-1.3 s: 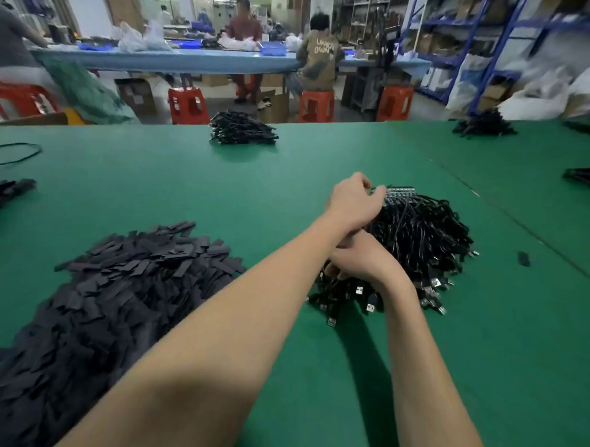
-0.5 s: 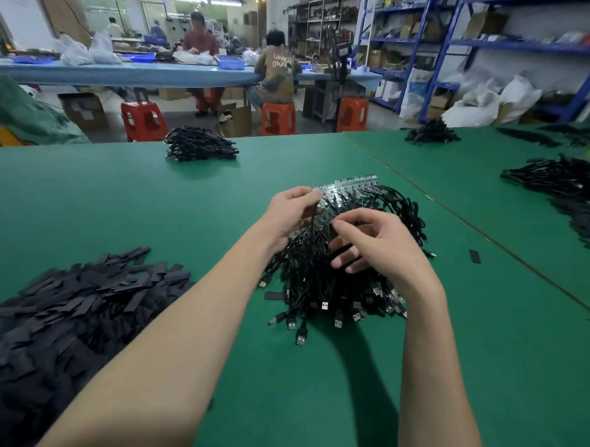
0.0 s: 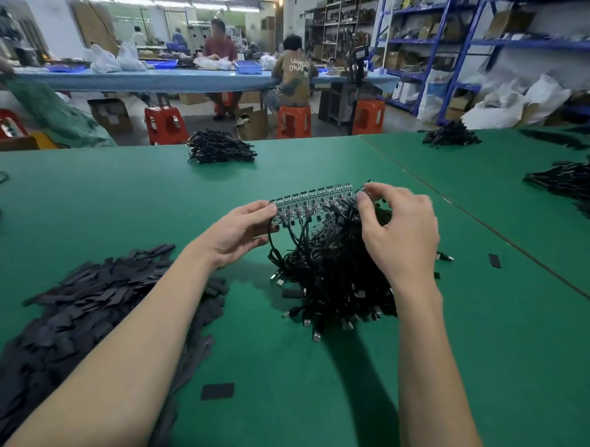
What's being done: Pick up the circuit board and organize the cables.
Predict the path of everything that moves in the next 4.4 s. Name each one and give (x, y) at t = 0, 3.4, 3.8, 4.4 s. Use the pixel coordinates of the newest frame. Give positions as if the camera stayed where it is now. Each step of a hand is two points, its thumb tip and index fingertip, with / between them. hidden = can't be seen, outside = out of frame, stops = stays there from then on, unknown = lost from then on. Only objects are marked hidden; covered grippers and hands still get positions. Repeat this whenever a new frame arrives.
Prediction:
circuit board strip with black USB cables: (313, 204) (207, 279) (223, 287) (237, 306)
green circuit board strip with black USB cables: hidden (328, 270) (328, 270) (309, 302)
right hand: (363, 192)/(363, 192) (230, 254)/(235, 270) (253, 231)/(266, 242) (297, 250)/(328, 278)

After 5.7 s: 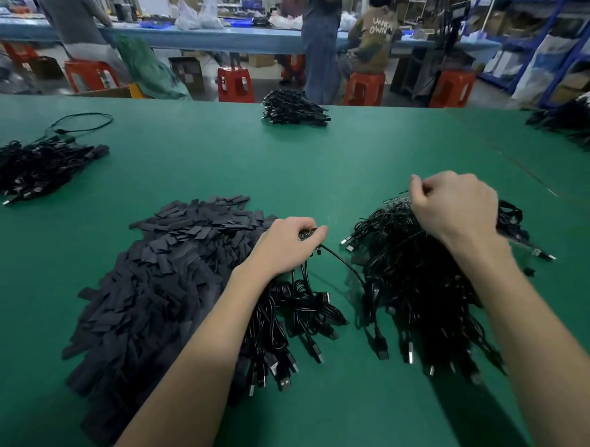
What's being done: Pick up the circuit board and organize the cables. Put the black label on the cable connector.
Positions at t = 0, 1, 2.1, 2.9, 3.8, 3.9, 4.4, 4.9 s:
circuit board strip with black USB cables: (295, 263) (305, 257) (295, 265) (301, 269) (294, 279) stops
green circuit board strip with black USB cables: (433, 230) (482, 212) (471, 215) stops
coiled black USB cable with small board: (371, 302) (371, 302) (349, 311) (346, 272) (289, 243) (287, 245) (274, 242) (275, 241)
black label sleeve: hidden hidden hidden hidden hidden hidden (297, 227) (304, 191)
left hand: (325, 225)/(307, 243) (305, 229)/(297, 246) (319, 212)/(293, 242) (327, 223)/(318, 256) (269, 196)/(264, 195) (270, 196)/(266, 195) (277, 196)/(273, 195) (278, 198)/(273, 197)
right hand: (417, 174)/(434, 206) (386, 184)/(395, 194) (309, 244)/(312, 249) (321, 202)/(337, 207) (299, 231)/(292, 231) (295, 234)/(287, 231) (299, 229)/(298, 227) (301, 188)/(312, 187)

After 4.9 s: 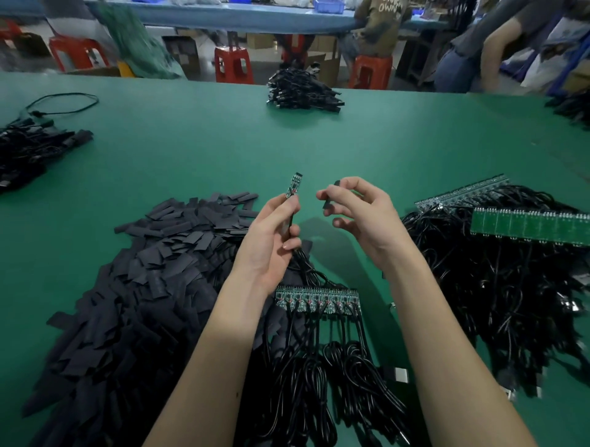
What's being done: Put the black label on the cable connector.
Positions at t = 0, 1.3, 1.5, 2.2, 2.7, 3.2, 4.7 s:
coiled black USB cable with small board: (300, 260) (315, 273) (313, 277) (316, 286) (320, 270) (320, 278) (324, 272)
black label sleeve: (332, 194) (371, 191) (371, 192) (360, 208) (370, 195) (370, 197) (345, 191)
left hand: (299, 202)/(293, 200) (337, 207)/(337, 221) (335, 206)/(337, 220) (343, 217)/(342, 235) (335, 210)/(345, 207) (347, 223)/(349, 218) (335, 215)/(327, 207)
right hand: (328, 190)/(343, 189) (368, 196)/(369, 184) (366, 200)/(368, 185) (349, 215)/(353, 200) (369, 195)/(366, 193) (368, 194)/(361, 194) (345, 190)/(354, 169)

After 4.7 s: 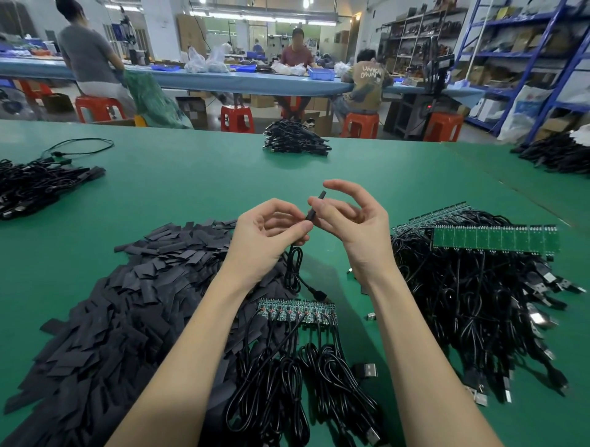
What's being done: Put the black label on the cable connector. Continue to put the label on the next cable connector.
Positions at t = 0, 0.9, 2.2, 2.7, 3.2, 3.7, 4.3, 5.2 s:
circuit board strip with black USB cables: (298, 312) (298, 312) (298, 312) (298, 312) (289, 300) (287, 295) (279, 302) (279, 302)
coiled black USB cable with small board: (293, 267) (299, 265) (293, 198) (302, 210) stops
coiled black USB cable with small board: hidden hidden hidden (336, 372) (333, 368) (336, 367) (348, 304) (321, 265)
black label sleeve: (316, 206) (295, 189) hidden (335, 201) stops
left hand: (309, 227)/(301, 221) (297, 209)/(292, 211) (293, 260)/(287, 258) (309, 251)/(304, 253) (312, 290)/(310, 275) (305, 290)/(309, 279) (328, 257)/(329, 254) (301, 207)/(296, 208)
right hand: (315, 205)/(323, 188) (296, 240)/(294, 218) (309, 198)/(308, 199) (321, 303)/(325, 300) (319, 289)/(317, 287) (312, 276)/(312, 277) (327, 219)/(334, 222) (327, 282)/(342, 264)

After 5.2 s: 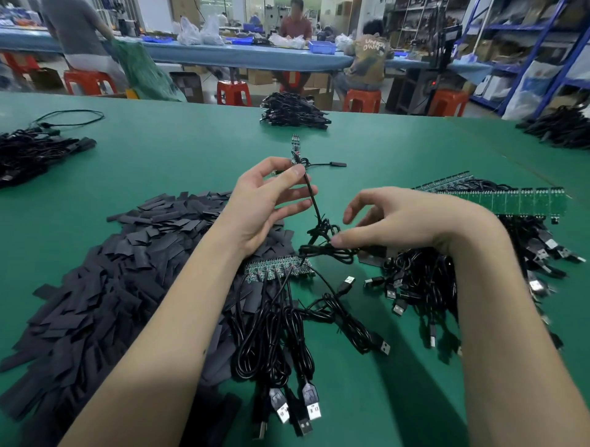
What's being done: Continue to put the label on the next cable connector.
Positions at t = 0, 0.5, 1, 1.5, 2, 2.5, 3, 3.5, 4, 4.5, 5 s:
coiled black USB cable with small board: (322, 228) (325, 219) (318, 207) (316, 200) (277, 217) (284, 224) (286, 240) (283, 238) (277, 243) (275, 250) (277, 255)
black label sleeve: hidden hidden hidden hidden hidden (325, 199) (350, 173) (350, 171) (344, 174) (339, 185) (339, 182)
left hand: (301, 169)/(296, 170) (305, 173)/(300, 176) (298, 170)/(291, 174) (290, 159)/(286, 166) (289, 176)/(289, 172) (298, 184)/(300, 181) (313, 191)/(318, 200) (310, 187)/(314, 198) (307, 192)/(312, 203) (311, 202)/(315, 213) (312, 198)/(315, 213)
right hand: (328, 244)/(343, 228) (340, 222)/(345, 213) (357, 203)/(357, 197) (356, 245)/(344, 228) (279, 247)/(285, 247) (332, 190)/(330, 195) (342, 177)/(343, 168) (342, 176)/(343, 168) (336, 180)/(338, 171) (337, 188)/(334, 178) (334, 185)/(334, 178)

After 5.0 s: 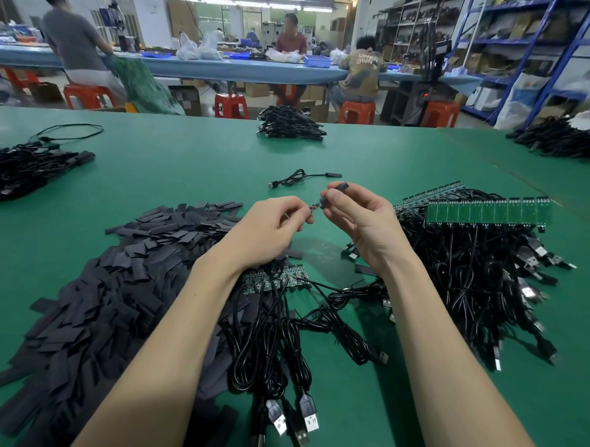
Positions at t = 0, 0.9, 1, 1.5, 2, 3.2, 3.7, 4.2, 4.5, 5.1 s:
coiled black USB cable with small board: (274, 265) (281, 256) (280, 256) (282, 257) (282, 256) (284, 259) (285, 257) (287, 252) stops
black label sleeve: (334, 194) (331, 194) (329, 194) (333, 196) (331, 196) (333, 199) (329, 200) (325, 201) (321, 196) (318, 194)
left hand: (307, 209)/(311, 224) (312, 213)/(314, 209) (313, 214)/(314, 212) (317, 213)/(319, 207) (315, 213)/(316, 209) (316, 218)/(318, 212) (314, 216)/(311, 210) (313, 219)/(313, 214) (314, 215)/(310, 209) (309, 213)/(306, 208)
right hand: (328, 196)/(328, 190) (327, 192)/(324, 195) (326, 193)/(323, 197) (330, 196)/(325, 196) (329, 193)/(322, 194) (329, 197)/(327, 199) (324, 203)/(320, 199) (323, 199)/(322, 188) (321, 195)/(323, 181) (317, 193)/(318, 179)

